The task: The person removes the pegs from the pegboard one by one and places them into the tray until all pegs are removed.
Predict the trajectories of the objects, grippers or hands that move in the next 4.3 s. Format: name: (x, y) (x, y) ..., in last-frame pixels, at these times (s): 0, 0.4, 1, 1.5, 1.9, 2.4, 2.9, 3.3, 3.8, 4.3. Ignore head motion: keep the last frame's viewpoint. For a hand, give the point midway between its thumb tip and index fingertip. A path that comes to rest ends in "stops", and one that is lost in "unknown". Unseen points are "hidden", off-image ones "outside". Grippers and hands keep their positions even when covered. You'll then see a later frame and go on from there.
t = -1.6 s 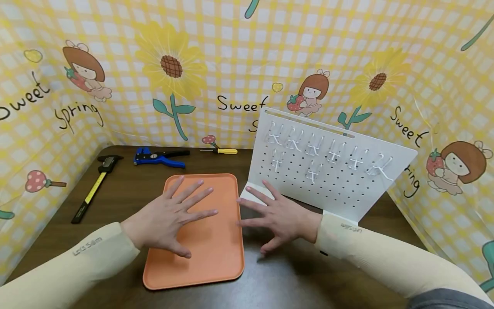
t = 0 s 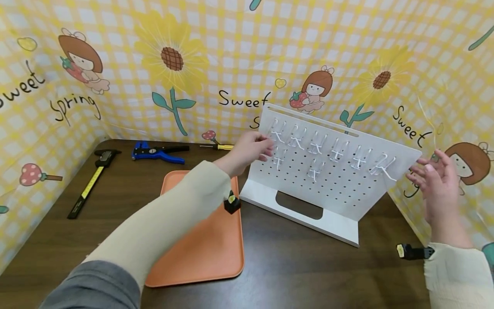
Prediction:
white wire peg hook: (276, 133) (278, 135) (272, 131) (216, 146) (188, 169) (181, 179) (181, 176) (182, 178) stops
left hand: (265, 143) (274, 139) (269, 146) (212, 159) (183, 180) (177, 188) (175, 185) (175, 187) (204, 154) (256, 141)
right hand: (416, 156) (383, 173) (386, 178) stops

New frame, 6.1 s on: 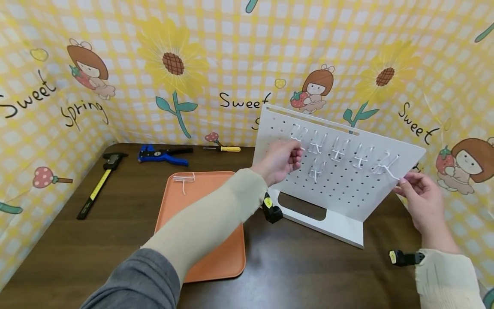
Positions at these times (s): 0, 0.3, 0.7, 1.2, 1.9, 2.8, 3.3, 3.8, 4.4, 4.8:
white wire peg hook: (298, 137) (288, 135) (224, 149) (194, 169) (194, 182) stops
left hand: (295, 147) (285, 150) (222, 161) (190, 182) (189, 195) (183, 190) (212, 166) (268, 150) (309, 153) (314, 153)

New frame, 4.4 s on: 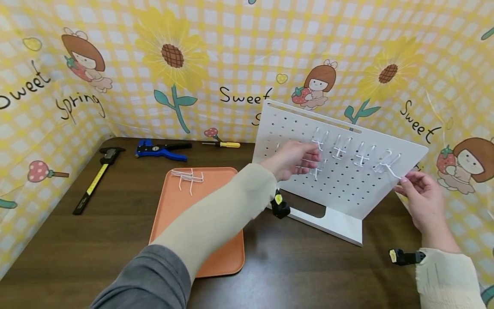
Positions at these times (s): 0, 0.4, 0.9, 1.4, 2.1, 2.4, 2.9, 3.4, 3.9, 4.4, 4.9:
white wire peg hook: (319, 140) (320, 141) (281, 133) (218, 140) (210, 167) (213, 171) (213, 171) (210, 173) stops
left hand: (310, 151) (315, 151) (277, 147) (216, 154) (204, 180) (206, 184) (207, 182) (205, 182) (204, 184) (212, 177) (242, 159)

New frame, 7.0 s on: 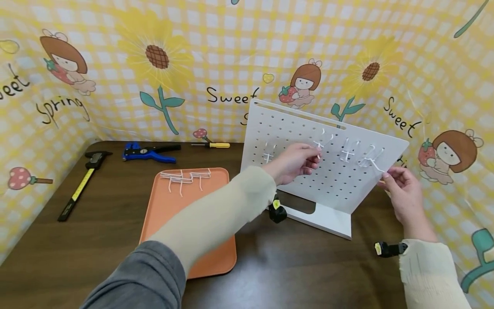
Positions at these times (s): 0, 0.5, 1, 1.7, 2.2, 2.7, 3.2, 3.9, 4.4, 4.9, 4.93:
white wire peg hook: (322, 142) (278, 131) (241, 136) (213, 178) (215, 184) (217, 183) hidden hidden (216, 185) stops
left hand: (313, 155) (270, 144) (234, 147) (204, 189) (204, 192) (209, 192) (221, 180) (292, 147) (316, 157) (340, 161) (340, 161)

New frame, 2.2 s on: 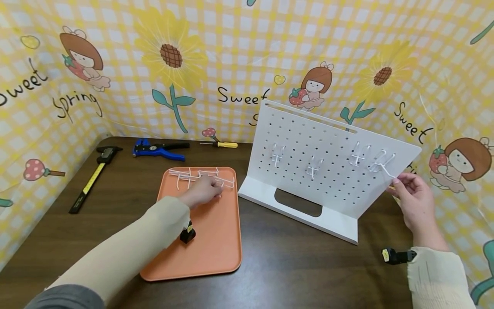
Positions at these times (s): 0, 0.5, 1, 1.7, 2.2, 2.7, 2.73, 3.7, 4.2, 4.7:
white wire peg hook: (359, 155) (359, 155) (359, 155) (359, 155) (359, 155) (359, 155) (359, 154) (262, 142) (197, 154) (178, 182)
left hand: (212, 191) (216, 191) (229, 179) (302, 149) (325, 160) (350, 164) (350, 165) (251, 159) (191, 167) (171, 196)

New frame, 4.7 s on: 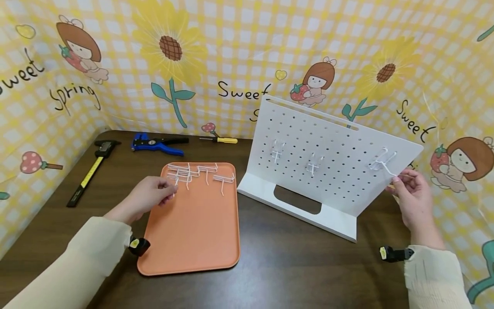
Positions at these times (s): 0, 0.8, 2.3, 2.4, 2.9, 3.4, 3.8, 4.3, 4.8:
white wire peg hook: (177, 177) (177, 188) hidden hidden (181, 194) (181, 194) (181, 194) (181, 194) hidden
white wire peg hook: (383, 161) (383, 161) (383, 161) (383, 161) (383, 161) (383, 161) (384, 159) (336, 170) (258, 158)
left hand: (169, 192) (168, 202) (244, 145) (262, 142) (329, 156) (370, 179) (386, 180) (327, 191) (249, 177)

